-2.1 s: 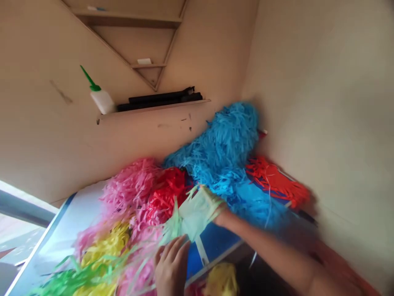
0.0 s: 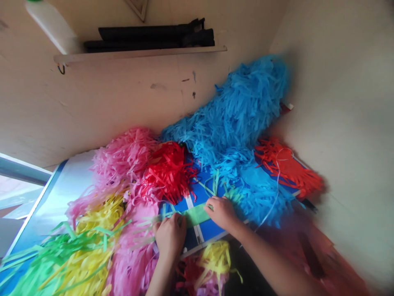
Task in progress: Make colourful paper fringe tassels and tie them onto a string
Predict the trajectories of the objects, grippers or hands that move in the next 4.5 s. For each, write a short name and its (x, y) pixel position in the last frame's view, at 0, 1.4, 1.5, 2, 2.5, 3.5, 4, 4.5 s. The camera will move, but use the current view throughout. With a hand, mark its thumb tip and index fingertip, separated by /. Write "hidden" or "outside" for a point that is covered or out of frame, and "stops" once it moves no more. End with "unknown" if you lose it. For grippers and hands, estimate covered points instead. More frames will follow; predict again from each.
left hand: (182, 215)/(180, 219) (181, 219)/(184, 218) (182, 217)/(182, 218) (182, 211)/(179, 219) (189, 216)/(190, 217) (180, 217)/(181, 218) (181, 213)/(180, 215) (194, 215)/(194, 218)
right hand: (208, 205)/(209, 209) (207, 210)/(207, 210) (206, 208)/(208, 208) (205, 203)/(209, 205) (201, 210)/(202, 211) (209, 206)/(212, 206) (209, 202)/(211, 203) (203, 206)/(206, 207)

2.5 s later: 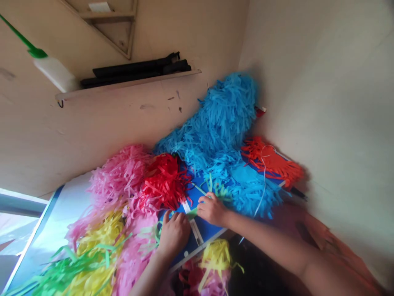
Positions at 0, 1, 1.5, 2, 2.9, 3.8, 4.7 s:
light green paper fringe tassel: (192, 214) (194, 215) (194, 215) (196, 215) (195, 218) (196, 216) (212, 259)
left hand: (187, 220)/(189, 222) (179, 223)/(181, 225) (180, 220)/(180, 222) (192, 219)/(192, 222) (180, 226)/(181, 229) (187, 226)/(194, 221) (191, 246)/(196, 242)
right hand: (198, 213)/(199, 214) (206, 209)/(209, 209) (206, 206)/(208, 206) (200, 209)/(203, 210) (207, 210)/(208, 210) (204, 210)/(201, 211) (195, 245)/(198, 243)

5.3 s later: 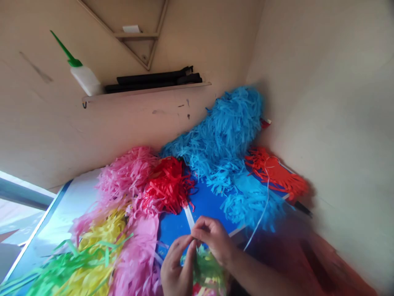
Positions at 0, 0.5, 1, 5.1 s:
light green paper fringe tassel: (202, 261) (185, 260) (188, 268) outside
string with yellow and pink tassels: (208, 288) (208, 288) (208, 288) (219, 263)
left hand: (193, 243)/(195, 240) (169, 237)/(171, 245) (181, 234)/(183, 243) (213, 284)/(213, 294)
right hand: (189, 234)/(193, 236) (191, 174)/(191, 173) unknown

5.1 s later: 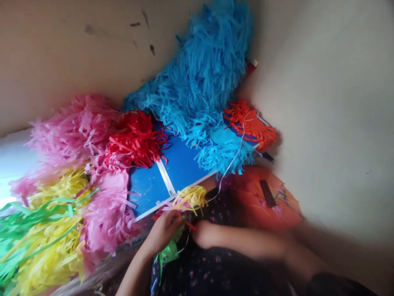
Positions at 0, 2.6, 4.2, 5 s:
light green paper fringe tassel: (171, 245) (139, 212) (166, 199) (159, 211)
string with yellow and pink tassels: (188, 202) (179, 200) (183, 202) (179, 205)
left hand: (181, 216)/(181, 223) (135, 187)/(141, 195) (167, 188)/(165, 189) (159, 185)/(159, 191)
right hand: (197, 240)/(199, 243) (161, 129)/(161, 128) (166, 184)/(168, 186) (163, 184)/(161, 189)

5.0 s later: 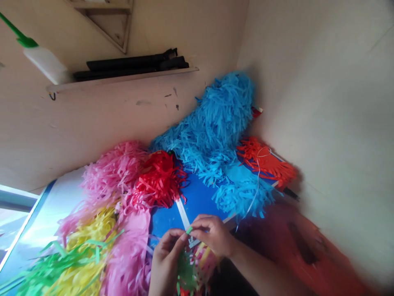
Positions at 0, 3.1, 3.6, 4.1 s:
light green paper fringe tassel: (187, 265) (191, 267) (185, 272) (193, 275)
left hand: (187, 234)/(184, 239) (190, 241)/(189, 244) (184, 242)/(186, 243) (196, 246)/(196, 246)
right hand: (190, 232)/(188, 238) (190, 238)/(191, 242) (197, 232)/(187, 221) (201, 244)/(188, 224)

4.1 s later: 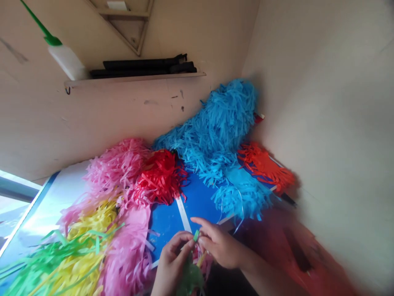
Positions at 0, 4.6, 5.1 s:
string with yellow and pink tassels: (204, 260) (212, 235) (212, 235)
right hand: (200, 239)/(188, 219) (265, 167)/(267, 165) (268, 163)/(270, 164)

